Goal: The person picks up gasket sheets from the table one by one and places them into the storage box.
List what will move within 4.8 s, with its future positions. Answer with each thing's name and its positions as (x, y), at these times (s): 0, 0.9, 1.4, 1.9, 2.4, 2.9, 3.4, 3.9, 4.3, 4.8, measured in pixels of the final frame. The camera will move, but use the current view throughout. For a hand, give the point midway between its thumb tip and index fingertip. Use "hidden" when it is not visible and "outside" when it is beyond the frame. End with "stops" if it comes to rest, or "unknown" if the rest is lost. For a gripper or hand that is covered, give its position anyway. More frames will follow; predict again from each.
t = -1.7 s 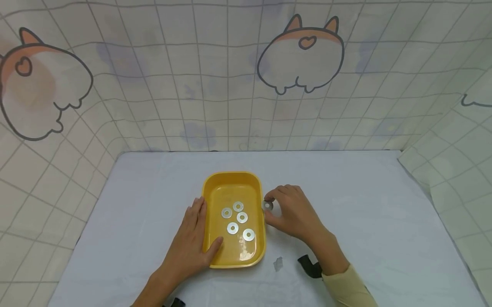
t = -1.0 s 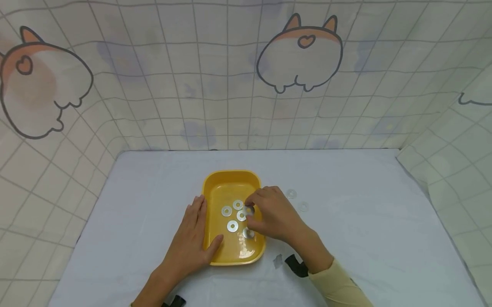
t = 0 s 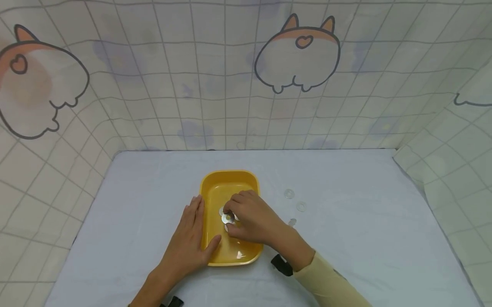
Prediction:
silver metal washer: (228, 218) (218, 225) stops
right hand: (229, 216) (217, 214) (231, 209) (251, 206) (269, 201) (284, 203) (292, 203) (296, 204) (297, 205) (300, 206)

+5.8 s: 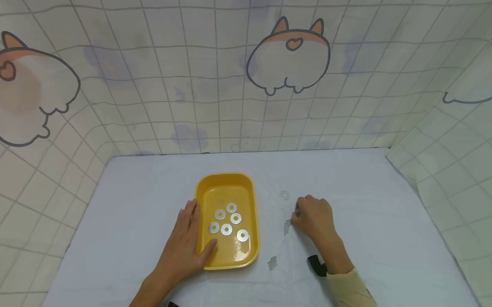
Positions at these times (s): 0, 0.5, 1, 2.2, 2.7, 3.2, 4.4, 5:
silver metal washer: (297, 211) (295, 210) (296, 209) (289, 209) (283, 206) (279, 202) (255, 195) (241, 190)
right hand: (296, 209) (295, 209) (295, 207) (287, 206) (282, 205) (277, 201) (254, 194) (240, 189)

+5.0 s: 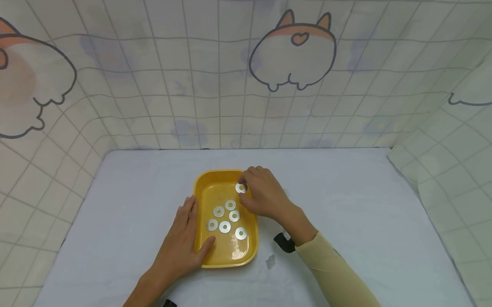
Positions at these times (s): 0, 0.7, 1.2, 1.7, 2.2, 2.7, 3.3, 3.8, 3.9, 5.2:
silver metal washer: (241, 188) (234, 185) (233, 201) stops
right hand: (240, 187) (234, 185) (233, 182) (251, 185) (266, 187) (276, 188) (281, 189) (280, 192) stops

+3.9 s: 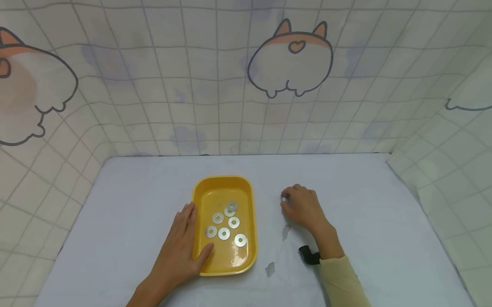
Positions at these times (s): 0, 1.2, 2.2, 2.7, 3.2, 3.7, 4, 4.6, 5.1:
silver metal washer: (284, 198) (286, 199) (284, 202) (284, 202) (283, 202) (278, 202) (278, 200) (269, 201) (257, 199)
right hand: (281, 197) (283, 199) (285, 204) (284, 203) (281, 201) (276, 199) (275, 199) (267, 201) (255, 199)

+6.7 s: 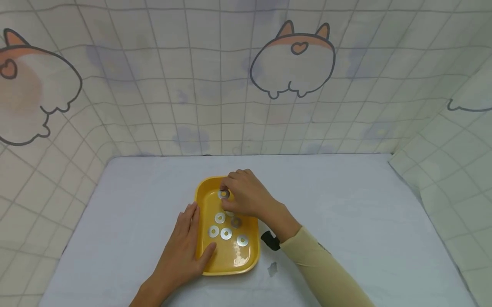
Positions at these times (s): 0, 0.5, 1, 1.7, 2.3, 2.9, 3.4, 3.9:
right hand: (224, 194) (220, 194) (218, 193) (239, 189) (267, 203) (282, 209) (292, 212) (298, 211)

